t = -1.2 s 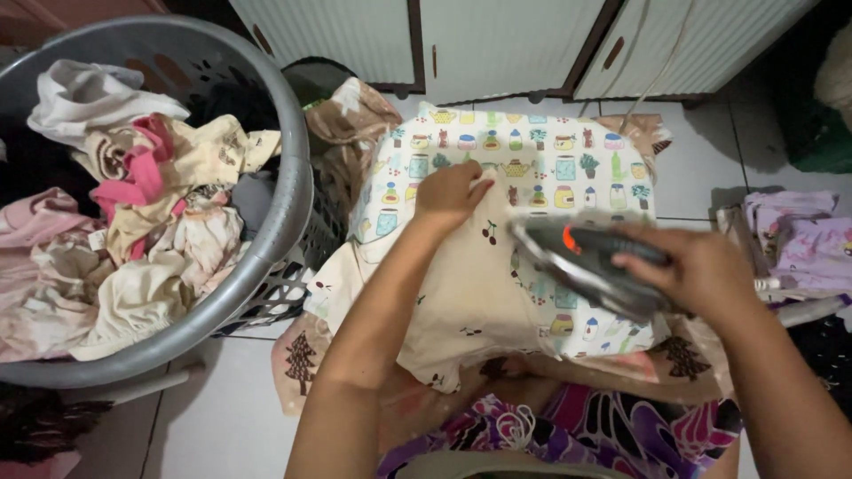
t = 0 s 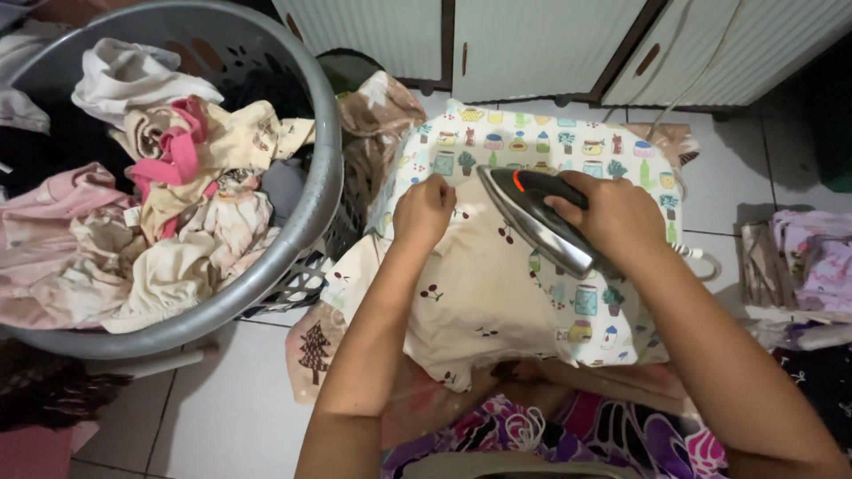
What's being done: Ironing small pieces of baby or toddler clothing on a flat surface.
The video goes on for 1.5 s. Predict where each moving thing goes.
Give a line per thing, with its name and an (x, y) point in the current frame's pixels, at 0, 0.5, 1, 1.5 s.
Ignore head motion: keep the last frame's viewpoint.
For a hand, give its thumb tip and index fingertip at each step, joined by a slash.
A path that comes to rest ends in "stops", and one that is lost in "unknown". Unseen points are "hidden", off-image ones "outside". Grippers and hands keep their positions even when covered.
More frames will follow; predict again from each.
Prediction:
black and silver clothes iron: (538, 217) (513, 217) (496, 213) (495, 223)
left hand: (454, 192)/(445, 196) (430, 222)/(424, 221) (426, 221)/(412, 222) (427, 221)/(412, 219)
right hand: (549, 207)/(565, 185) (520, 206)/(527, 182) (503, 210)/(508, 182) (501, 210)/(510, 189)

